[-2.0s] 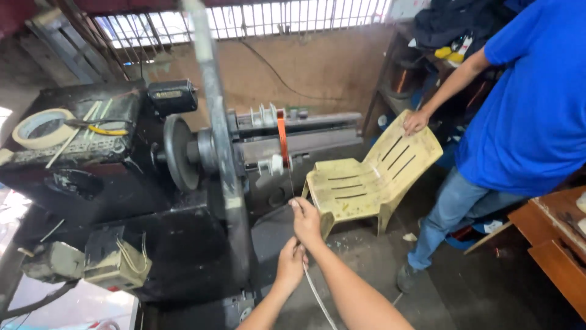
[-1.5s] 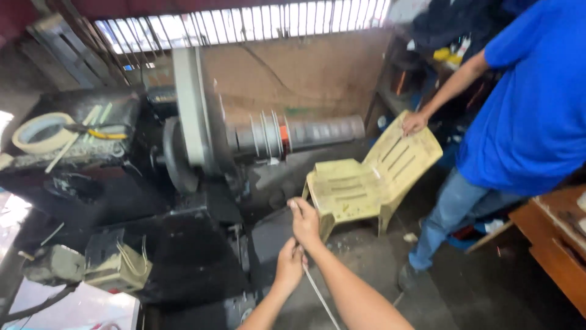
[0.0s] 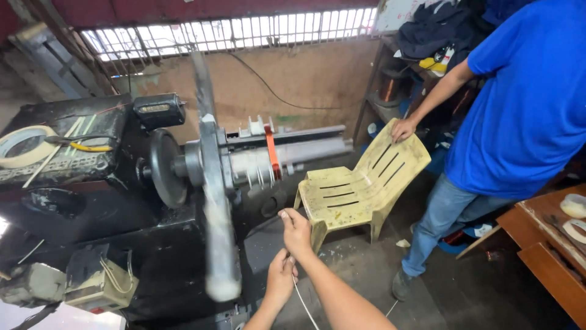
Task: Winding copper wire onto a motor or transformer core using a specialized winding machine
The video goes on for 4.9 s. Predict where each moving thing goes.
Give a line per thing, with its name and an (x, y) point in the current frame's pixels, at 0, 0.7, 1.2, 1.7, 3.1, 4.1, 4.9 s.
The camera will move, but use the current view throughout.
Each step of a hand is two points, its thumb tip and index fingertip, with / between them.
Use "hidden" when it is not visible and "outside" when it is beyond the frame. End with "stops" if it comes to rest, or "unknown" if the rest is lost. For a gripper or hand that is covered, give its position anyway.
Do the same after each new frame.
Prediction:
white insulating sleeve: (301, 299) (303, 298) (304, 299) (304, 299) (300, 305) (305, 307) (303, 311)

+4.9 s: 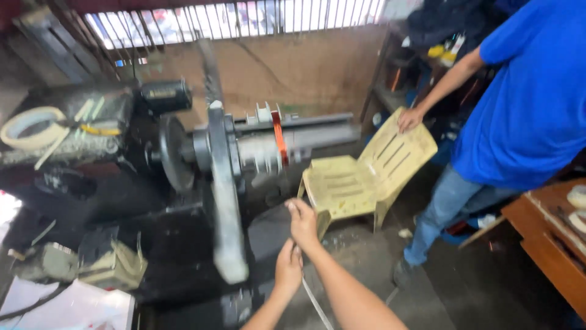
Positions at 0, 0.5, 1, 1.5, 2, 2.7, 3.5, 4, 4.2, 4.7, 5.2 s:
white insulating sleeve: (309, 293) (310, 291) (311, 291) (310, 291) (309, 289) (311, 291) (318, 266) (319, 282) (317, 291) (315, 285) (323, 302)
copper wire strand: hidden hidden (288, 182) (288, 182) (288, 181) (287, 173) (289, 183) (289, 198) (286, 210) (271, 184) (290, 202)
winding arm with coil former: (266, 140) (266, 140) (266, 140) (266, 140) (266, 140) (266, 140) (266, 140) (266, 135) (266, 127) stops
left hand: (297, 246)/(304, 245) (299, 246)/(304, 251) (299, 246)/(303, 252) (299, 246)/(303, 250) (298, 244)/(301, 250) (298, 240)/(305, 241) (270, 248)/(284, 231) (266, 268)/(266, 250) (278, 175)/(283, 175) (265, 120)/(273, 123) (284, 118)/(290, 125)
right hand: (292, 203)/(286, 205) (293, 202)/(286, 203) (293, 201)/(286, 202) (292, 201)/(285, 201) (291, 200)/(285, 200) (292, 194)/(286, 194) (295, 197)/(289, 198) (294, 223)/(289, 226) (292, 235)/(287, 238) (286, 226)/(279, 229) (295, 237)/(288, 237)

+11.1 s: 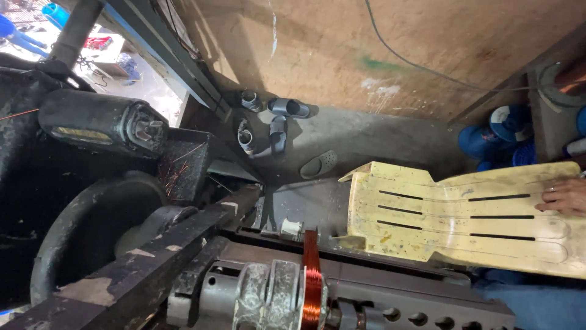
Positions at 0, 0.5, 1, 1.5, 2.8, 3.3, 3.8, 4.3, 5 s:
white insulating sleeve: hidden outside outside (346, 272) (366, 244) (337, 326) hidden hidden hidden
copper wire strand: hidden hidden outside outside (296, 315) hidden hidden hidden (294, 329)
winding arm with coil former: (282, 284) (304, 244) (328, 197) (321, 188) (333, 186) (333, 177) (301, 168) (291, 166) (286, 169)
right hand: (553, 214)/(529, 208) outside/(322, 281) outside/(310, 283) outside/(313, 284) outside/(345, 270) outside/(309, 279) outside/(345, 270) outside/(324, 303) outside/(341, 269)

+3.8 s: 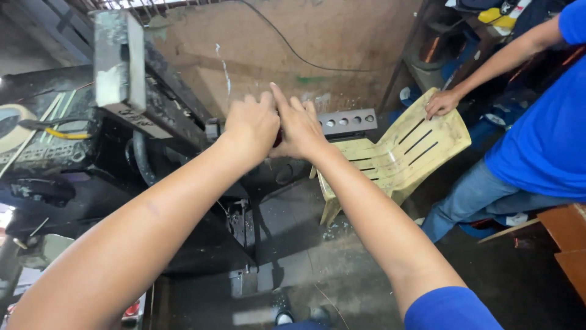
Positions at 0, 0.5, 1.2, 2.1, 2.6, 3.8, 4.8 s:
left hand: (262, 131)/(267, 116) (263, 125)/(264, 123) (275, 114)/(263, 110) (268, 113)/(260, 113) (265, 104)/(269, 94) (270, 115)/(277, 113) (271, 105)/(269, 87)
right hand: (270, 155)/(274, 83) (268, 157)/(274, 110) (271, 154)/(275, 89) (271, 155)/(274, 90) (268, 154)/(274, 91) (269, 154)/(274, 98) (268, 153)/(273, 96)

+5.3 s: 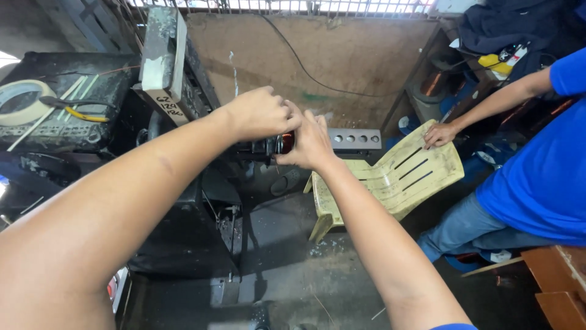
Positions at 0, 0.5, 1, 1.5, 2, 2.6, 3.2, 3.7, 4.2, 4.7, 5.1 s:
copper wire strand: (281, 178) (283, 183) (285, 188) (285, 178) (285, 181) (272, 211) (281, 206) (279, 195) stops
left hand: (282, 118)/(289, 116) (276, 114)/(269, 99) (280, 169)/(286, 168) (282, 169)/(286, 170) (281, 175)/(286, 177) (272, 203)/(276, 200) (294, 284)/(298, 287) (286, 277)/(292, 285) (286, 281)/(285, 284) (286, 285)/(284, 292) (285, 280)/(285, 281)
right hand: (271, 162)/(285, 122) (276, 159)/(286, 103) (279, 160)/(286, 100) (281, 118)/(279, 112) (309, 180)/(314, 174) (277, 230)/(271, 227) (277, 230)/(272, 222) (275, 215)/(271, 203) (277, 215)/(273, 204) (277, 227)/(277, 212) (276, 225)/(276, 213)

